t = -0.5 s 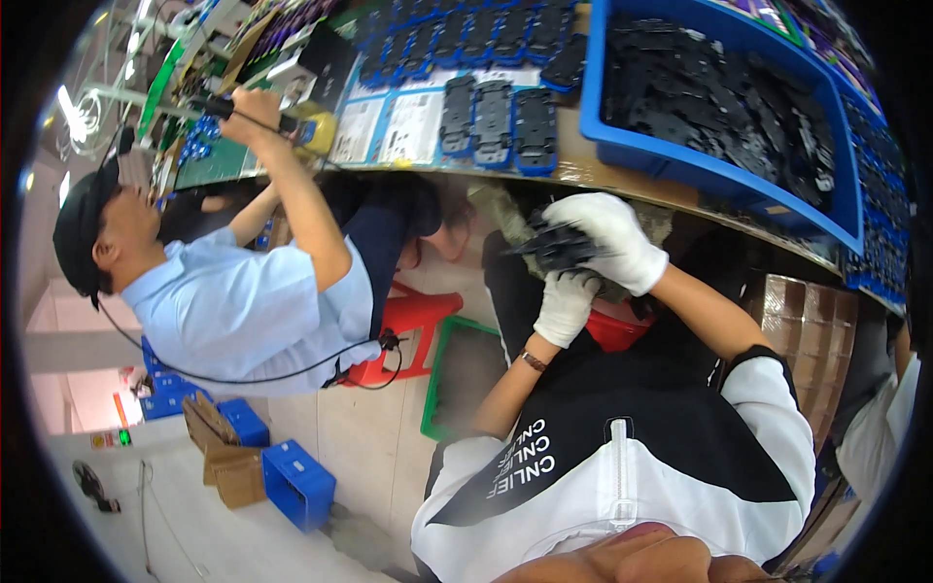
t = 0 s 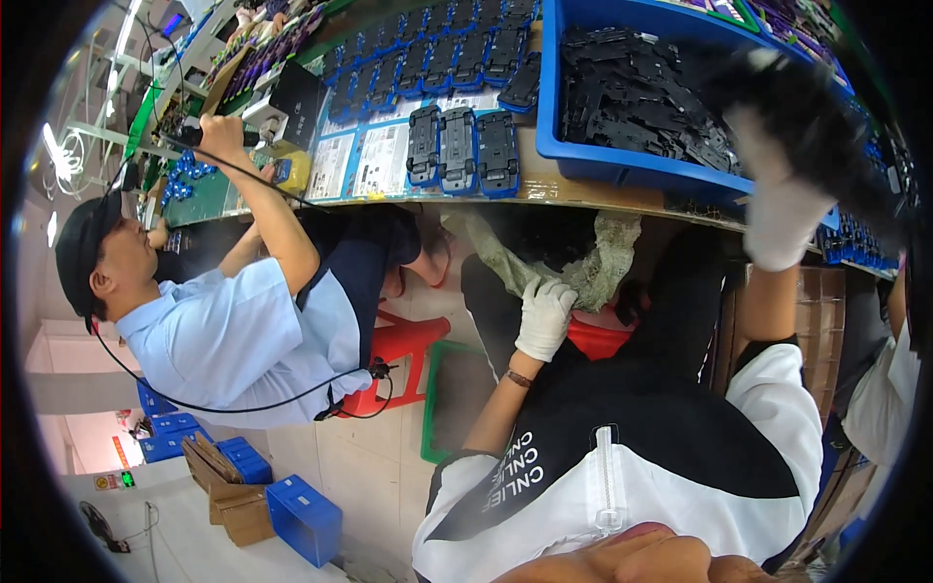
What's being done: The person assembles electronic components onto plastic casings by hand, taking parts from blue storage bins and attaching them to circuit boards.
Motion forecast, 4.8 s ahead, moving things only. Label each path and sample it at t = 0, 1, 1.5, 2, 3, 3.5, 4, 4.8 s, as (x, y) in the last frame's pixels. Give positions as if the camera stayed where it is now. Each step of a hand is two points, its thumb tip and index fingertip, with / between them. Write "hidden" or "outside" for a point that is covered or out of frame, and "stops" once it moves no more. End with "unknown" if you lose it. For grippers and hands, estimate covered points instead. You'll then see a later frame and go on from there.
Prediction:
green woven sack: (542, 255) (539, 259) (544, 262) (541, 263) (536, 249) (538, 260) (524, 270) (529, 261)
bunch of black plastic plates: hidden hidden (549, 239) (631, 219) hidden hidden hidden hidden
right hand: (761, 128)/(744, 95) (545, 216)/(517, 194) (563, 245)/(536, 221) (621, 217)/(605, 171) unknown

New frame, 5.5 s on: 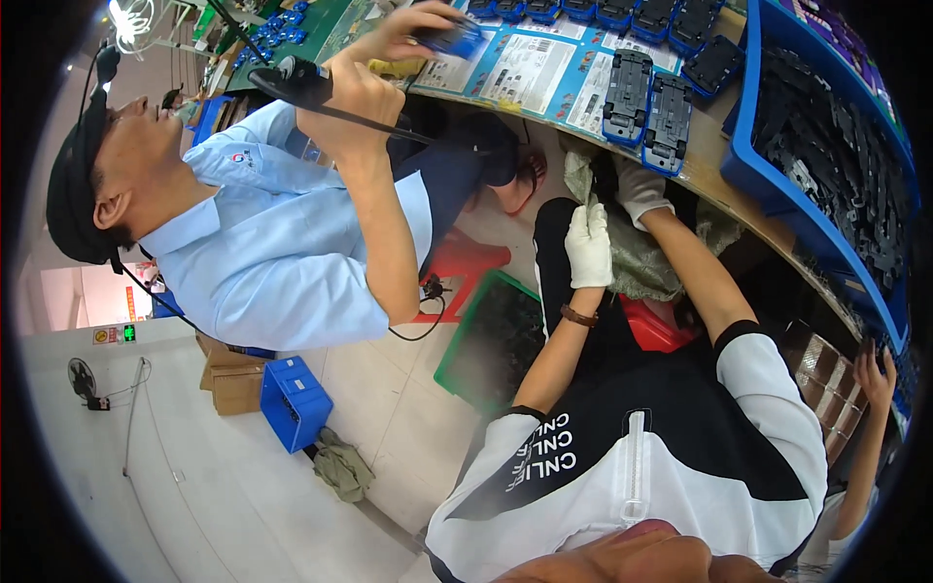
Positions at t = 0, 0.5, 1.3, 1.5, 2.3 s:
green woven sack: (639, 245) (632, 255) (620, 259) (625, 259) (638, 261)
bunch of black plastic plates: hidden (610, 211) (624, 239) (702, 267) hidden
left hand: (597, 209)/(594, 208) (588, 208)/(586, 207) (565, 217)/(575, 207) (563, 222)/(572, 211) (565, 229)/(563, 220)
right hand: (619, 175)/(614, 141) (609, 176)/(626, 177) (623, 227)/(615, 215) (683, 258)/(661, 217) unknown

